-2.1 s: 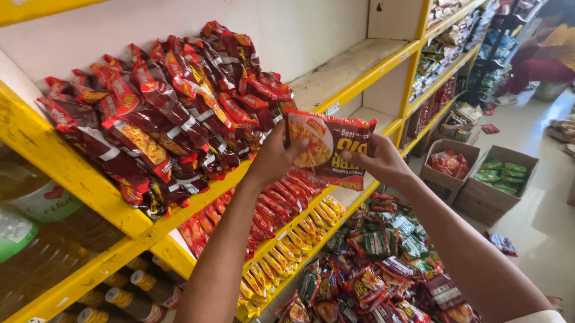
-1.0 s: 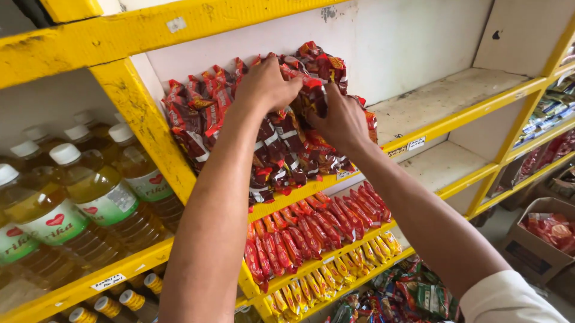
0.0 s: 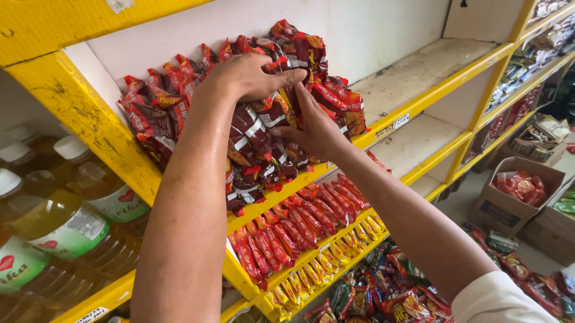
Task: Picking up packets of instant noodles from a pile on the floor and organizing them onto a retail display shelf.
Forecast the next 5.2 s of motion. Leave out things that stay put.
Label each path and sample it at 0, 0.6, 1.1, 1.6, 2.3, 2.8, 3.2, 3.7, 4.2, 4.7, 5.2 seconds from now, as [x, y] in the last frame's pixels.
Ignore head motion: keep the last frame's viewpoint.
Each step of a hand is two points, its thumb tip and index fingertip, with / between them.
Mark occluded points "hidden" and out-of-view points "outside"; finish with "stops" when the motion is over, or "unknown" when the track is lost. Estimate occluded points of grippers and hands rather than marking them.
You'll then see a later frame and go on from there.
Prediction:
maroon and red noodle packet: [280, 90] [284, 84] [283, 78] [283, 79] [287, 80] [285, 76] [289, 77] [305, 89] hidden hidden hidden
left hand: [300, 81]/[270, 69] [291, 101]/[280, 50] [291, 104]/[278, 52] [297, 107]/[277, 51] [297, 106]/[272, 51] [298, 106]/[271, 51] [302, 106]/[273, 53] [329, 78]/[307, 46] [410, 176]/[410, 162] outside outside
right hand: [273, 134]/[298, 76] [282, 123]/[303, 72] [280, 122]/[301, 72] [281, 124]/[302, 73] [283, 126]/[307, 67] [282, 126]/[305, 67] [285, 128]/[309, 68] [295, 131]/[316, 78] [404, 182]/[427, 141] [470, 307]/[478, 290] outside

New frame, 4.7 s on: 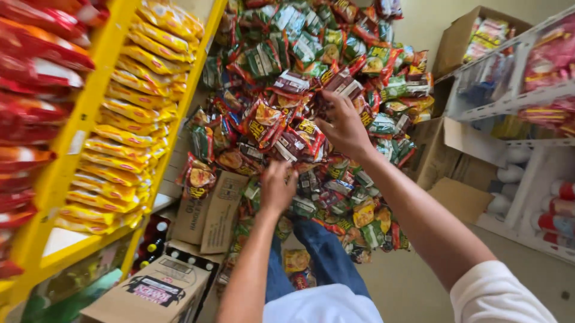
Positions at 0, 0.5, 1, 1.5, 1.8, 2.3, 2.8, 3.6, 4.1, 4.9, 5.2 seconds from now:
maroon and red noodle packet: [289, 146] [289, 146] [286, 145] [296, 151] [297, 160] [300, 157] [303, 154] [261, 125] outside hidden hidden
left hand: [296, 173]/[290, 165] [283, 160]/[282, 163] [288, 153]/[288, 152] [278, 170]/[278, 170] [270, 161]/[276, 158] [275, 161]/[277, 156] [281, 160]/[283, 153] [221, 176]/[200, 134] unknown
right hand: [315, 122]/[323, 93] [332, 188]/[334, 179] [300, 163]/[292, 141] [301, 159]/[299, 156] [305, 162]/[308, 169] [311, 157]/[312, 163] [313, 153]/[322, 166] [291, 136]/[286, 116] [54, 9]/outside unknown

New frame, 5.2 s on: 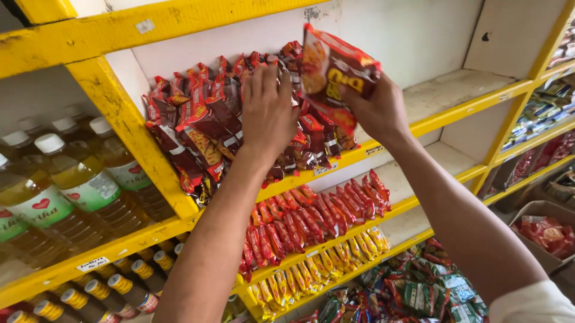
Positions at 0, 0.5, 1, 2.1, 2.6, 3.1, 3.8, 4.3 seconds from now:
maroon and red noodle packet: [336, 76] [296, 81] [293, 87] [297, 87] [294, 86] [295, 86] [283, 92] hidden
left hand: [298, 109]/[287, 74] [289, 116]/[264, 79] [295, 120]/[271, 81] [295, 114]/[270, 73] [299, 113]/[265, 65] [305, 109]/[270, 67] [315, 137]/[307, 117] [384, 249]/[383, 238]
right hand: [342, 88]/[352, 78] [297, 100]/[313, 91] [298, 105]/[313, 109] [307, 105]/[314, 99] [308, 106]/[317, 96] [308, 111]/[315, 90] [326, 124]/[333, 97] [396, 205]/[403, 186]

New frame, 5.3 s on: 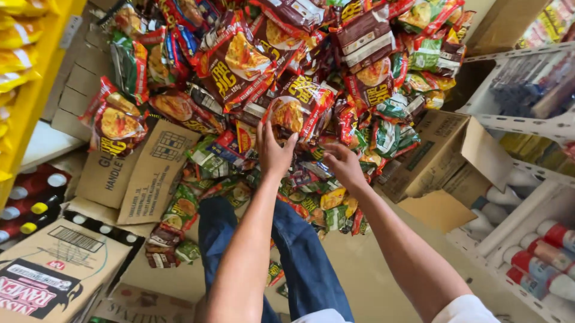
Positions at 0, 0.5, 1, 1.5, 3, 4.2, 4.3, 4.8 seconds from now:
maroon and red noodle packet: [301, 108] [302, 115] [288, 133] [277, 141] hidden hidden hidden hidden
left hand: [296, 135]/[265, 119] [298, 132]/[286, 136] [277, 142]/[275, 137] [281, 133]/[275, 131] unknown
right hand: [326, 154]/[323, 148] [313, 138]/[315, 136] [309, 151]/[308, 154] [283, 176]/[289, 131] unknown

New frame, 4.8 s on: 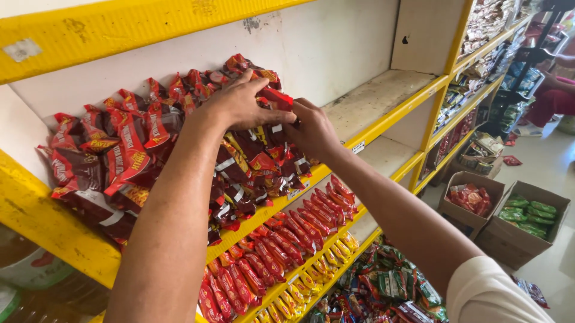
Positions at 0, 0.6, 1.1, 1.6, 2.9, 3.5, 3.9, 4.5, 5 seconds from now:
right hand: [286, 123]/[285, 114] [292, 128]/[286, 115] [293, 129]/[285, 112] [291, 134]/[288, 109] [378, 231]/[381, 222] outside outside outside outside

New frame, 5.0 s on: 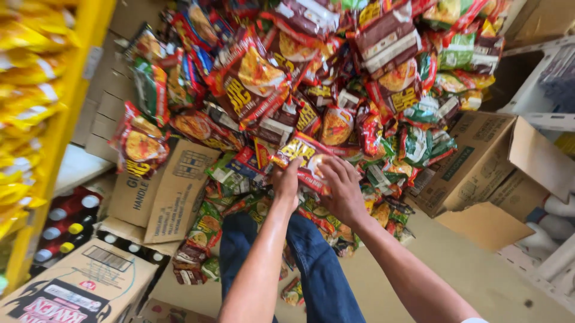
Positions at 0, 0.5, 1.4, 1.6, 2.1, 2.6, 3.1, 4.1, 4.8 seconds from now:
maroon and red noodle packet: [307, 163] [304, 191] hidden hidden hidden hidden hidden hidden hidden
left hand: [299, 158]/[294, 149] [289, 177]/[284, 155] unknown
right hand: [322, 194]/[321, 166] [347, 248]/[342, 208] unknown

